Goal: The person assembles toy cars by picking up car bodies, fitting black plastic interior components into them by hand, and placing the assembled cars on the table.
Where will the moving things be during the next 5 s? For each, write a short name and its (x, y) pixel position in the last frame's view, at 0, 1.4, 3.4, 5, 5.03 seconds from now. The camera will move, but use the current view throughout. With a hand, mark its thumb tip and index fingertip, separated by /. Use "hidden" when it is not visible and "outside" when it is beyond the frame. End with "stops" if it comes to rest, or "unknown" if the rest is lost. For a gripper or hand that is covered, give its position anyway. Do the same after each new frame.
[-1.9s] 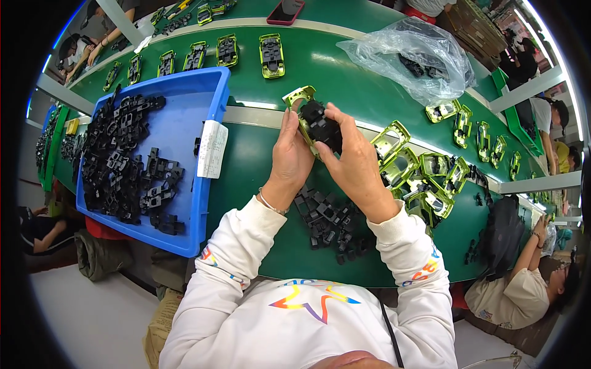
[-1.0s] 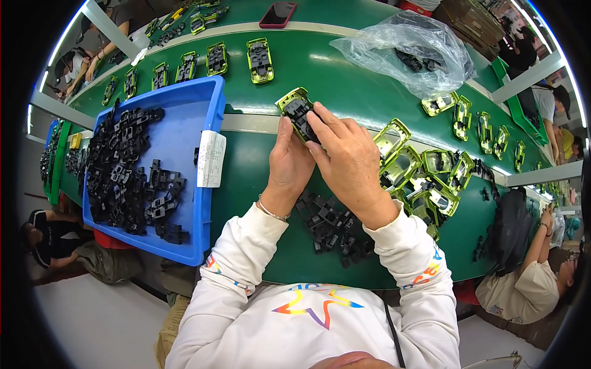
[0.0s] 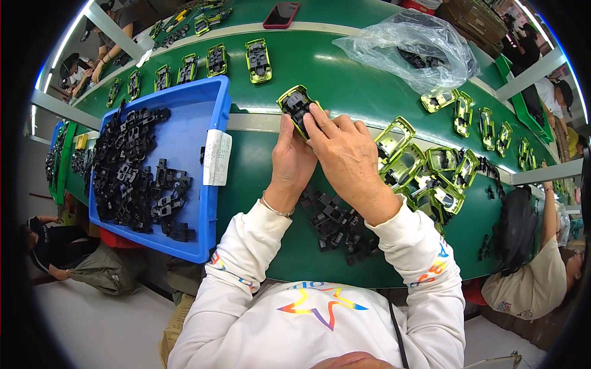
green toy car body: (301, 114) (314, 126) (264, 62) stops
black plastic car interior: (300, 111) (314, 119) (264, 61) stops
green toy car body: (440, 99) (440, 99) (340, 93) (292, 134) (293, 134)
black plastic car interior: hidden hidden (391, 94) (317, 123) (318, 124)
left hand: (282, 118)/(309, 104) (309, 123)/(318, 107) (321, 112)/(325, 92) (308, 127)/(293, 107) (308, 127)/(293, 107)
right hand: (317, 143)/(312, 118) (331, 154)/(320, 125) (398, 116)/(395, 82) (332, 137)/(334, 113) (331, 143)/(331, 122)

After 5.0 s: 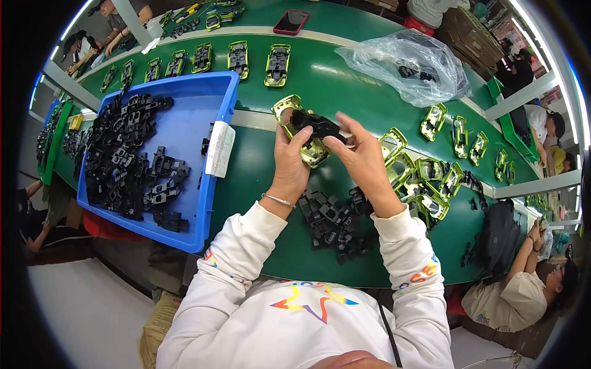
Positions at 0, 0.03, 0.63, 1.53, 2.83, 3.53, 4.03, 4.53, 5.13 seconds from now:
green toy car body: (300, 132) (301, 132) (304, 132) (301, 125) (299, 129) (284, 73) (283, 69) stops
black plastic car interior: (318, 126) (319, 127) (314, 127) (304, 123) (298, 123) (284, 72) stops
green toy car body: (433, 121) (433, 121) (433, 121) (433, 121) (433, 121) (433, 121) (428, 102) (410, 90) (336, 103)
black plastic car interior: hidden hidden hidden hidden hidden hidden (405, 72) (401, 71) (370, 118)
left hand: (310, 129)/(296, 110) (310, 129)/(296, 110) (287, 127)/(304, 109) (282, 123)/(298, 105) (287, 124)/(302, 109) (275, 61)/(273, 53) (409, 123)/(414, 105) (375, 109)/(373, 100) (318, 127)/(294, 98)
right hand: (331, 141)/(334, 119) (330, 146)/(330, 127) (324, 143)/(329, 125) (310, 147)/(316, 129) (320, 151)/(311, 134) (416, 113)/(412, 105) (405, 85)/(420, 67) (406, 79)/(405, 67) (384, 132)/(371, 97)

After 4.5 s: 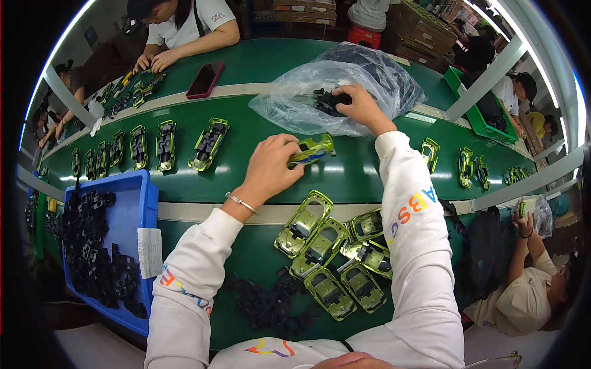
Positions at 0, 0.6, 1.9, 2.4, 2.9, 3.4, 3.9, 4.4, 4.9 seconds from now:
green toy car body: (307, 150) (215, 201) (193, 245) (192, 238) (194, 240) (201, 235) (218, 239) (235, 231) (202, 134)
black plastic car interior: (332, 101) (279, 191) (221, 232) (205, 226) (208, 221) (208, 220) (225, 227) (237, 220) (203, 132)
left hand: (299, 165)/(295, 154) (236, 206)/(208, 178) (191, 219)/(208, 204) (189, 222)/(208, 208) (188, 223)/(207, 208) (205, 229)/(205, 206) (214, 233)/(215, 206) (230, 224)/(231, 199) (203, 122)/(195, 117)
right hand: (341, 109)/(336, 94) (301, 201)/(270, 169) (229, 254)/(227, 233) (217, 253)/(211, 237) (227, 253)/(215, 236) (229, 259)/(216, 244) (218, 241)/(216, 220) (220, 207)/(234, 183) (370, 163)/(375, 152)

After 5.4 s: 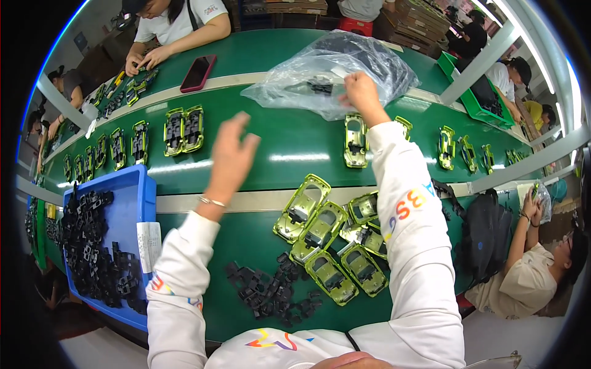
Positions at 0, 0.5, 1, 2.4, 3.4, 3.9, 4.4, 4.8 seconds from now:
green toy car body: (303, 207) (303, 202) (238, 197) (195, 232) (198, 227) (207, 217) (209, 132) (197, 131)
black plastic car interior: (320, 88) (313, 83) (304, 124) (191, 230) (197, 224) (205, 212) (209, 130) (197, 129)
left hand: (255, 139)/(244, 117) (303, 189)/(295, 186) (237, 173)/(248, 173) (181, 217)/(201, 198) (180, 220)/(202, 196) (206, 206)/(211, 185) (205, 120)/(197, 115) (267, 126)/(271, 109)
right hand: (345, 83)/(340, 85) (314, 91)/(323, 77) (309, 128)/(321, 92) (210, 243)/(209, 213) (228, 248)/(205, 223) (228, 237)/(209, 203) (333, 110)/(330, 101) (348, 92)/(348, 91)

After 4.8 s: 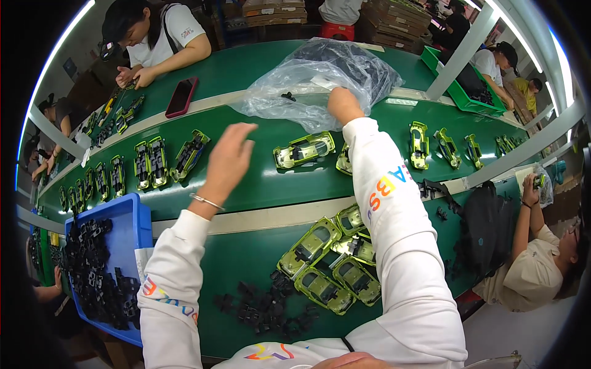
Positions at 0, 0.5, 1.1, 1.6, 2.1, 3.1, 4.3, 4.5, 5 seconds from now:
green toy car body: (304, 150) (306, 146) (246, 176) (236, 205) (229, 235) (203, 259) (186, 251) (190, 250) (192, 250)
black plastic car interior: hidden hidden hidden (353, 102) (316, 171) (241, 236) (208, 238) (208, 235) (204, 232)
clear plastic bag of parts: (319, 85) (356, 81) (351, 84) (342, 92) stops
left hand: (250, 145)/(253, 128) (311, 164)/(299, 136) (255, 180)/(238, 161) (248, 199)/(236, 183) (239, 213)/(243, 202) (191, 231)/(217, 218) (173, 243)/(192, 220) stops
right hand: (332, 101)/(332, 99) (372, 84)/(388, 80) (366, 85)/(375, 84) (347, 111)/(353, 103) (311, 187)/(309, 173) (243, 265)/(224, 237) (206, 268)/(192, 249) (206, 264)/(193, 245) (210, 266)/(202, 244)

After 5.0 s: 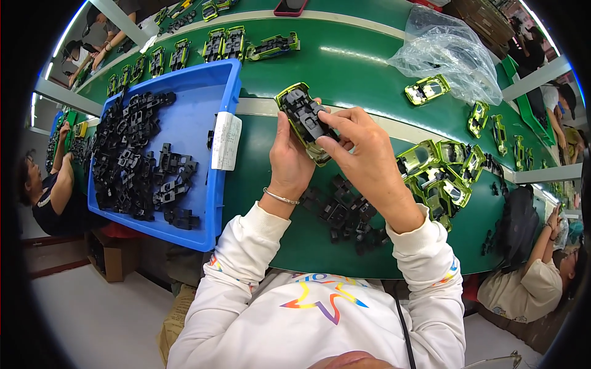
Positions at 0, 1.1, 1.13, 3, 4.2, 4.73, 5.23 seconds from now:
green toy car body: (306, 124) (304, 121) (303, 121) (294, 57) stops
black plastic car interior: (308, 116) (304, 117) (303, 116) (292, 56) stops
green toy car body: (427, 89) (427, 89) (427, 89) (427, 89) (427, 89) (427, 89) (395, 77)
black plastic car interior: hidden hidden hidden hidden hidden (437, 55) (414, 116)
clear plastic bag of parts: (447, 55) (447, 55) (447, 55) (439, 45) (441, 46) (442, 44) (446, 50)
left hand: (276, 112)/(311, 99) (275, 114)/(314, 101) (276, 115)/(315, 102) (412, 23)/(416, 26) (406, 18)/(400, 33) (395, 10)/(382, 11) (392, 96)/(386, 71)
right hand: (324, 145)/(325, 119) (320, 146)/(319, 121) (320, 146)/(318, 120) (457, 50)/(460, 51) (428, 42)/(437, 33) (446, 57)/(446, 54) (429, 111)/(425, 105)

